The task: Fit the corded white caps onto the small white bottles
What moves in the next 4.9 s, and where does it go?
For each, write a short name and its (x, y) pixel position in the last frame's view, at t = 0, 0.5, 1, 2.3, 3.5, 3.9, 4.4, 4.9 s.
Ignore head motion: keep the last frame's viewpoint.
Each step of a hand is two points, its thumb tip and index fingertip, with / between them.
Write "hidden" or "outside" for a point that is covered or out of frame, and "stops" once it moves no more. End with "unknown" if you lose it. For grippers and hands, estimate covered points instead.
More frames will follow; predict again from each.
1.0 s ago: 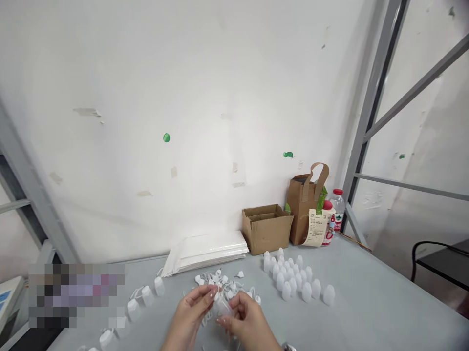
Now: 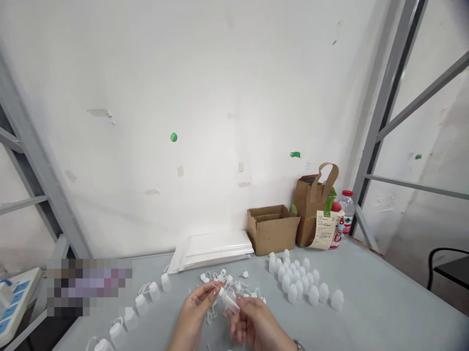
small translucent white bottle: (230, 303) (230, 300) (229, 300) (236, 291) (232, 300) stops
corded white cap: (222, 292) (222, 292) (219, 293) (228, 282) (219, 292) stops
left hand: (220, 287)/(221, 285) (220, 286)/(220, 288) (219, 286)/(218, 279) (226, 294)/(224, 293) (207, 285)/(208, 276) (201, 282)/(201, 273) (211, 282)/(208, 276) (213, 284)/(210, 279)
right hand: (235, 290)/(230, 317) (231, 302)/(234, 309) (229, 305)/(231, 301) (241, 287)/(239, 303) (233, 305)/(235, 311) (235, 301)/(235, 306) stops

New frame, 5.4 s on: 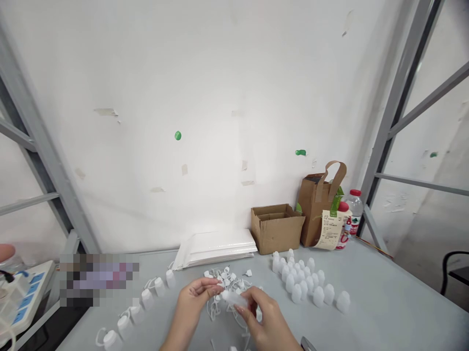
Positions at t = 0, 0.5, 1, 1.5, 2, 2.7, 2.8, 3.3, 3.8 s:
small translucent white bottle: (237, 300) (237, 295) (236, 299) (234, 297) (185, 275) (182, 278) stops
corded white cap: (225, 294) (226, 287) (225, 291) (228, 287) (185, 268) (181, 271) stops
small translucent white bottle: (277, 265) (277, 265) (277, 265) (277, 265) (277, 265) (277, 265) (277, 265) (275, 264) (262, 273)
left hand: (222, 286)/(219, 282) (215, 278)/(214, 275) (219, 283)/(217, 280) (210, 282)/(207, 267) (219, 312)/(226, 301) (201, 284)/(198, 273) (203, 280)/(200, 272) (216, 287)/(215, 298) (213, 310)/(219, 306)
right hand: (239, 304)/(240, 309) (238, 297)/(241, 307) (237, 298)/(241, 310) (237, 302)/(234, 296) (185, 279)/(188, 277) (258, 250)/(254, 251) (274, 248)/(272, 252) (277, 256)/(278, 260) (264, 269)/(260, 271)

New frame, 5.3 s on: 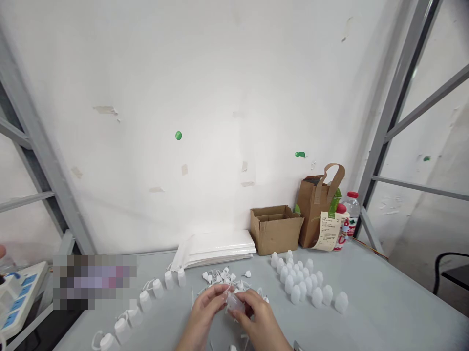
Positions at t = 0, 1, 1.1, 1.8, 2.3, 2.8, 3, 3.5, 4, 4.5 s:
left hand: (226, 291)/(229, 287) (228, 297)/(238, 295) (226, 295)/(235, 292) (223, 292)/(233, 288) (227, 296)/(234, 299) (227, 295)/(232, 294) (224, 293)/(234, 288) stops
right hand: (234, 311)/(229, 304) (229, 308)/(225, 316) (226, 307)/(224, 313) (224, 308)/(230, 311) (224, 317)/(225, 315) (226, 309)/(225, 313) (230, 310)/(227, 316) (233, 314)/(230, 324) (227, 317)/(228, 312) (225, 315)/(235, 310)

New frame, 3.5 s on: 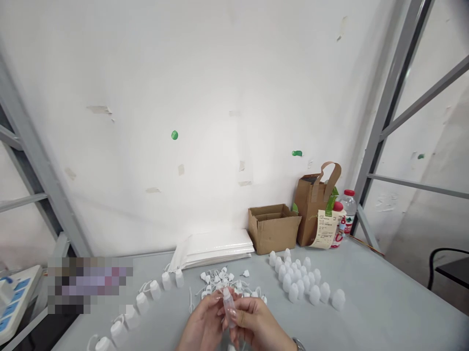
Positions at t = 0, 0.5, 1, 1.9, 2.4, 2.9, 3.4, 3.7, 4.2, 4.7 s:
corded white cap: (226, 292) (224, 294) (228, 293) (222, 301) (225, 297) (227, 295) (228, 294) (228, 299) (231, 293) (230, 295)
left hand: (224, 294)/(233, 292) (221, 293)/(231, 288) (224, 295)/(232, 289) (228, 301)/(231, 308) (223, 298)/(232, 296) (225, 297)/(235, 293) (227, 298)/(235, 288) (229, 302)/(236, 296) (226, 298)/(237, 285) (227, 298)/(236, 292)
right hand: (231, 314)/(228, 324) (224, 317)/(226, 312) (223, 315)/(233, 310) (226, 324)/(226, 334) (232, 312)/(223, 325) (232, 314)/(223, 325) (220, 319)/(233, 307) (217, 321)/(235, 313) (222, 315)/(236, 308) (225, 318)/(236, 308)

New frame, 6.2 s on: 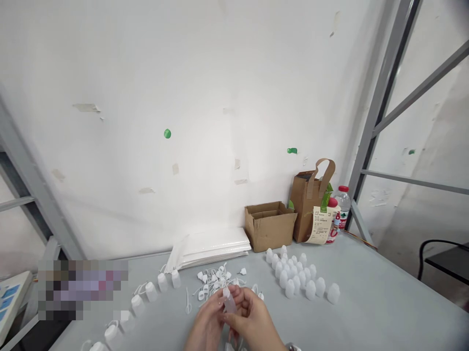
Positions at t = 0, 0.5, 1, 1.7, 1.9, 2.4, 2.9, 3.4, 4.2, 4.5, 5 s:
small translucent white bottle: (229, 304) (232, 306) (225, 302) (226, 307) (225, 309) (222, 311) (223, 306) (224, 304) (224, 306) stops
corded white cap: (226, 292) (227, 294) (223, 289) (222, 293) (222, 295) (219, 298) (219, 291) stops
left hand: (225, 297)/(233, 287) (228, 297)/(235, 288) (220, 291)/(228, 280) (219, 295)/(229, 285) (220, 297)/(228, 289) (219, 299)/(227, 297) (213, 293)/(225, 282) (218, 297)/(227, 279) (214, 294)/(225, 285) (218, 293)/(227, 286) (216, 292)/(228, 279)
right hand: (218, 312)/(231, 305) (225, 313)/(233, 312) (219, 312)/(221, 308) (220, 319)/(224, 312) (217, 320)/(223, 312) (214, 328)/(222, 319) (224, 310)/(220, 321) (224, 311)/(219, 314) (224, 312)/(219, 316) (228, 310)/(219, 326) (230, 306)/(219, 326)

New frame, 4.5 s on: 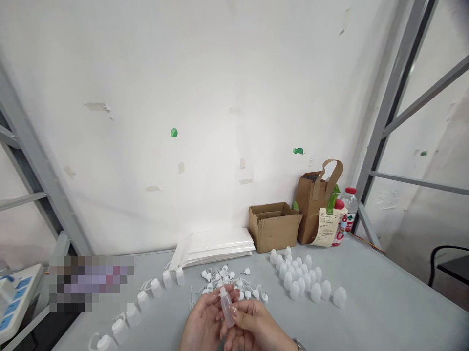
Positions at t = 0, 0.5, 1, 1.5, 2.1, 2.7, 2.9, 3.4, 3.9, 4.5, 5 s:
small translucent white bottle: (228, 310) (229, 307) (229, 308) (229, 309) (230, 308) (234, 302) (234, 302) (234, 303) (234, 303) (232, 298) (232, 299)
left hand: (222, 292)/(231, 285) (221, 291)/(232, 279) (219, 291)/(230, 278) (222, 292)/(231, 284) (213, 298)/(224, 277) (224, 291)/(234, 283) (224, 291)/(234, 282) (227, 293)/(235, 286) (226, 296)/(236, 284) (227, 296)/(238, 281) (220, 288)/(229, 278)
right hand: (233, 309)/(224, 325) (235, 305)/(224, 325) (234, 308)/(226, 322) (235, 310)/(223, 321) (229, 313)/(229, 310) (227, 311)/(239, 307) (229, 311)/(240, 307) (231, 310)/(237, 309) (224, 312)/(240, 308) (229, 308)/(236, 308) (229, 310)/(237, 306)

